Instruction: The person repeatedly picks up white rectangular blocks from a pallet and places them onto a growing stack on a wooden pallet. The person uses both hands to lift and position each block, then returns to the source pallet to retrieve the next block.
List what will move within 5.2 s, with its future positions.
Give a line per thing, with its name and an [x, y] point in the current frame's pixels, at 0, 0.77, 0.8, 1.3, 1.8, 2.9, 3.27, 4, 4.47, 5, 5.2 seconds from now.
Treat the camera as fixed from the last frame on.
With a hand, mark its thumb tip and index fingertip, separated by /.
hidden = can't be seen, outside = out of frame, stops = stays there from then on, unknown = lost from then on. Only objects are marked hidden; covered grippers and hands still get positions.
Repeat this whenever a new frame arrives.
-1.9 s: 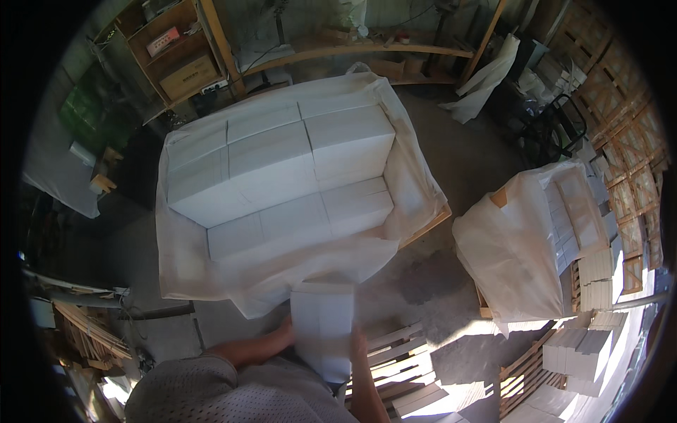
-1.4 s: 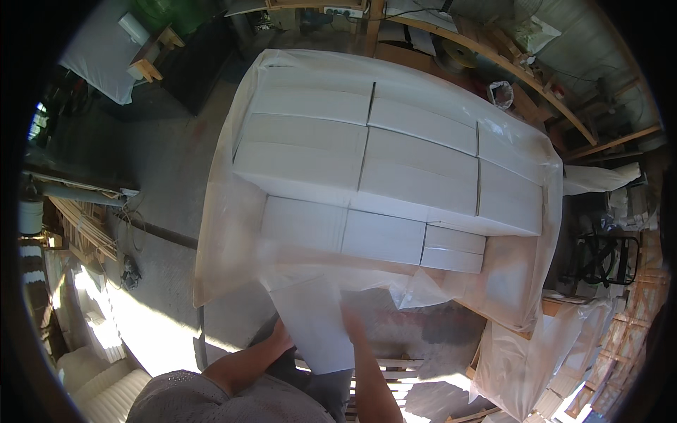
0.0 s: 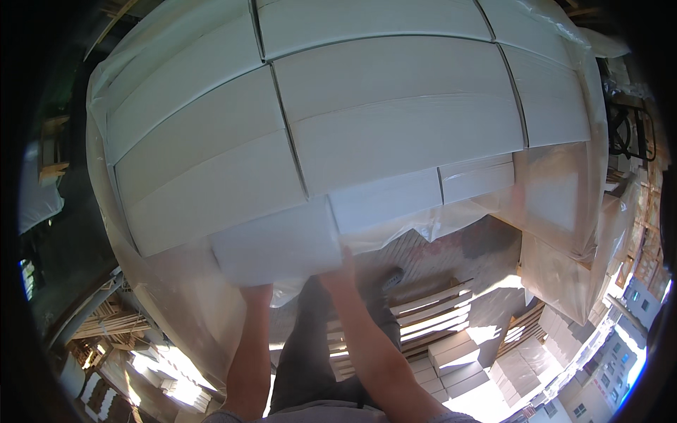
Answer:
white rectangular box: [277, 245] [285, 235] [286, 235] [291, 257] stops
left hand: [260, 266]/[257, 256] [258, 257]/[258, 246] [259, 258]/[259, 246] [282, 271]/[291, 271] [289, 293]/[291, 293] [348, 290]/[341, 288] [390, 258]/[378, 250] [472, 295]/[463, 289] [495, 304]/[490, 299] [487, 328]/[482, 326] [473, 325]/[469, 321]
right hand: [320, 260]/[329, 245] [335, 227]/[326, 224] [334, 227]/[326, 226] [374, 234]/[368, 243] [378, 305]/[374, 309] [416, 362]/[411, 364] [347, 363]/[348, 361] [408, 362]/[404, 361] [375, 368]/[368, 365] [402, 399]/[396, 395] [426, 395]/[420, 392]

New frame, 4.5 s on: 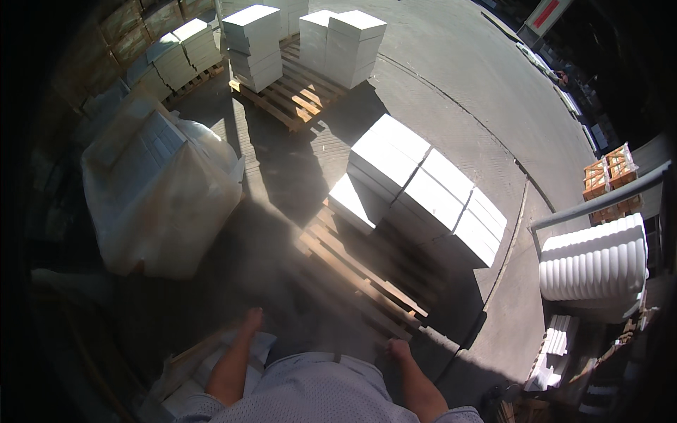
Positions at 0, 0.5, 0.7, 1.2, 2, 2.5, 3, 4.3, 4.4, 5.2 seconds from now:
white rectangular box: [360, 200] [360, 200] [360, 200] [360, 200] [357, 219] [359, 219] [361, 214] [315, 308] [312, 311] [258, 366]
left hand: [260, 308]/[262, 310] [288, 266]/[290, 271] [302, 259]/[303, 262] [335, 187]/[332, 188] [331, 201]/[336, 207] [337, 232]/[343, 231] [344, 225]/[349, 218] [317, 313]/[310, 310] [314, 316]/[307, 314] [267, 386]/[258, 379]
right hand: [388, 342]/[388, 348] [410, 301]/[409, 306] [402, 258]/[402, 266] [392, 231]/[386, 236] [386, 214]/[381, 217] [386, 216]/[388, 221] [364, 192]/[366, 196] [295, 281]/[305, 283] [291, 286]/[301, 287] [234, 360]/[235, 359]

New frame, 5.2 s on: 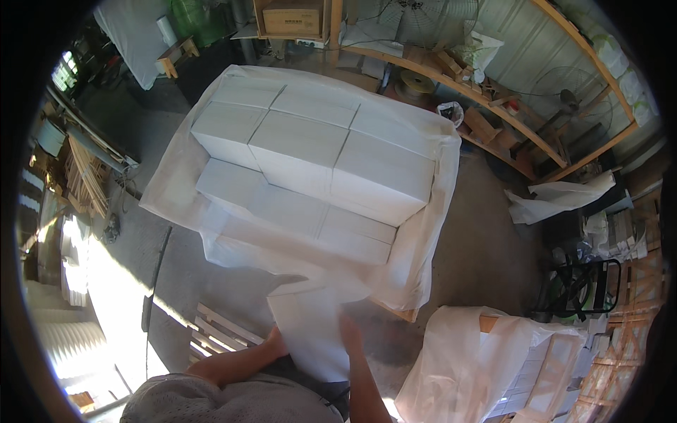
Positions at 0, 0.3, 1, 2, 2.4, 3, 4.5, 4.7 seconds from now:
white rectangular box: [311, 330] [313, 323] [280, 216] [285, 209] [287, 209] [300, 209] stops
left hand: [291, 317]/[306, 315] [307, 327]/[311, 315] [286, 244]/[285, 238] [258, 224]/[268, 231] [263, 220]/[268, 227] [258, 216]/[260, 231] [298, 257]/[296, 251] [312, 284]/[309, 277]
right hand: [341, 322]/[341, 320] [339, 312]/[339, 311] [292, 204]/[300, 211] [324, 237]/[316, 234] [322, 234]/[319, 232] [309, 282]/[304, 286] [234, 352]/[229, 344] [227, 353]/[223, 344]

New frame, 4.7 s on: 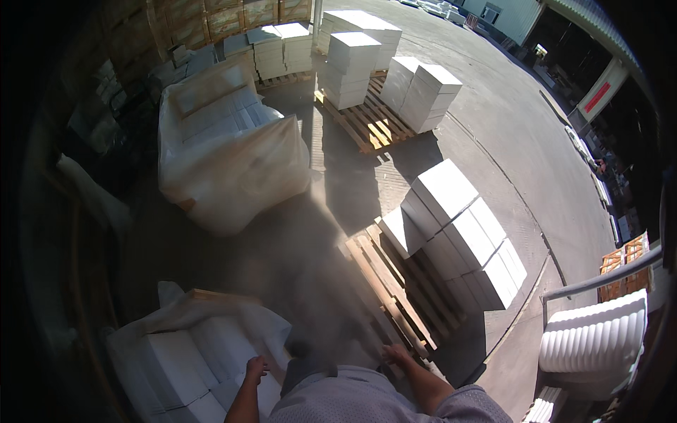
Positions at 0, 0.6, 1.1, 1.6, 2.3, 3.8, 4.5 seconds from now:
white rectangular box: [402, 231] [402, 231] [402, 231] [402, 231] [402, 231] [386, 256] [362, 283]
left hand: [263, 356]/[265, 358] [283, 321]/[284, 326] [303, 266]/[302, 272] [326, 259]/[325, 266] [386, 211]/[383, 219] [357, 248]/[360, 252] [325, 299]/[332, 299]
right hand: [383, 346]/[383, 353] [404, 331]/[398, 338] [412, 309]/[408, 314] [438, 283]/[431, 286] [426, 261]/[418, 262] [408, 254]/[405, 255] [392, 256]/[384, 262]

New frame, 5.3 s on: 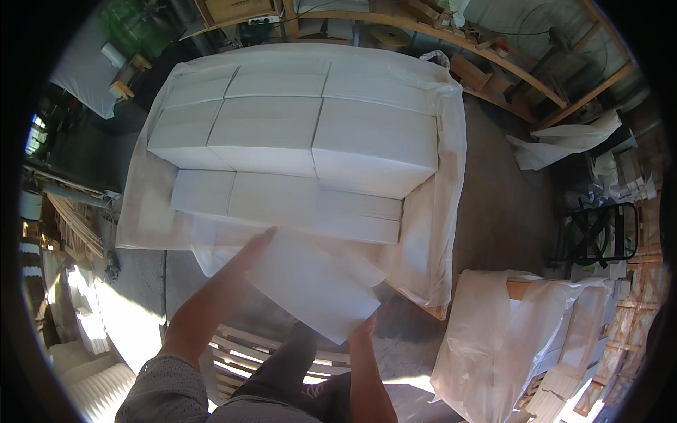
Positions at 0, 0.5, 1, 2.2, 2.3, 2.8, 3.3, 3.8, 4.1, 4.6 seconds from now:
white rectangular box: [314, 283] [290, 221] [285, 212] [286, 223] [286, 228] [306, 251] [344, 251] [346, 237] [343, 228] [354, 219]
left hand: [273, 229]/[284, 240] [254, 192]/[248, 206] [257, 195]/[252, 210] [265, 241]/[274, 233] [268, 246]/[278, 237] [287, 282]/[295, 270] [333, 286]/[343, 278] [340, 275]/[352, 267] [341, 265]/[351, 259] [346, 243]/[351, 242]
right hand: [372, 304]/[361, 295] [342, 233]/[342, 232] [304, 210]/[318, 200] [310, 215]/[311, 211] [307, 219]/[310, 213] [305, 247]/[321, 246] [351, 251]/[365, 248] [355, 236]/[368, 233] [351, 223]/[363, 221] [364, 256]/[362, 258]

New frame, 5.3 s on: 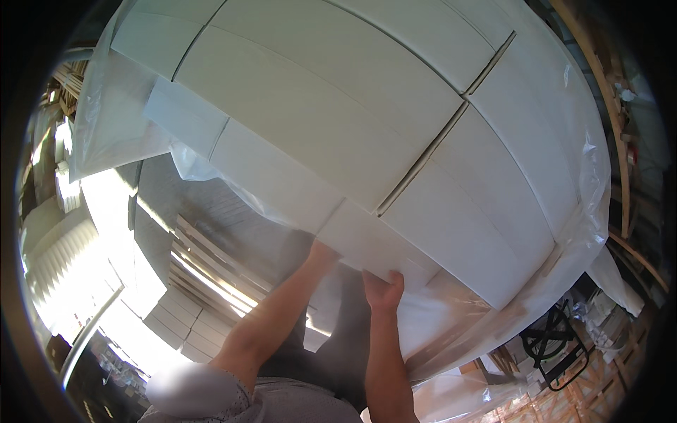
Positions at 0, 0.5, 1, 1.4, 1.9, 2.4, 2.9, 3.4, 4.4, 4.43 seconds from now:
left hand: [341, 229]/[346, 227] [298, 227]/[304, 225] [223, 12]/outside [227, 14]/outside [229, 13]/outside [234, 16]/outside [234, 16]/outside [236, 16]/outside [235, 8]/outside [235, 8]/outside
right hand: [395, 271]/[390, 249] [365, 272]/[365, 265] [461, 181]/[501, 173] [456, 182]/[495, 176] [457, 182]/[497, 174] [462, 188]/[501, 179] [462, 191]/[501, 181] unknown

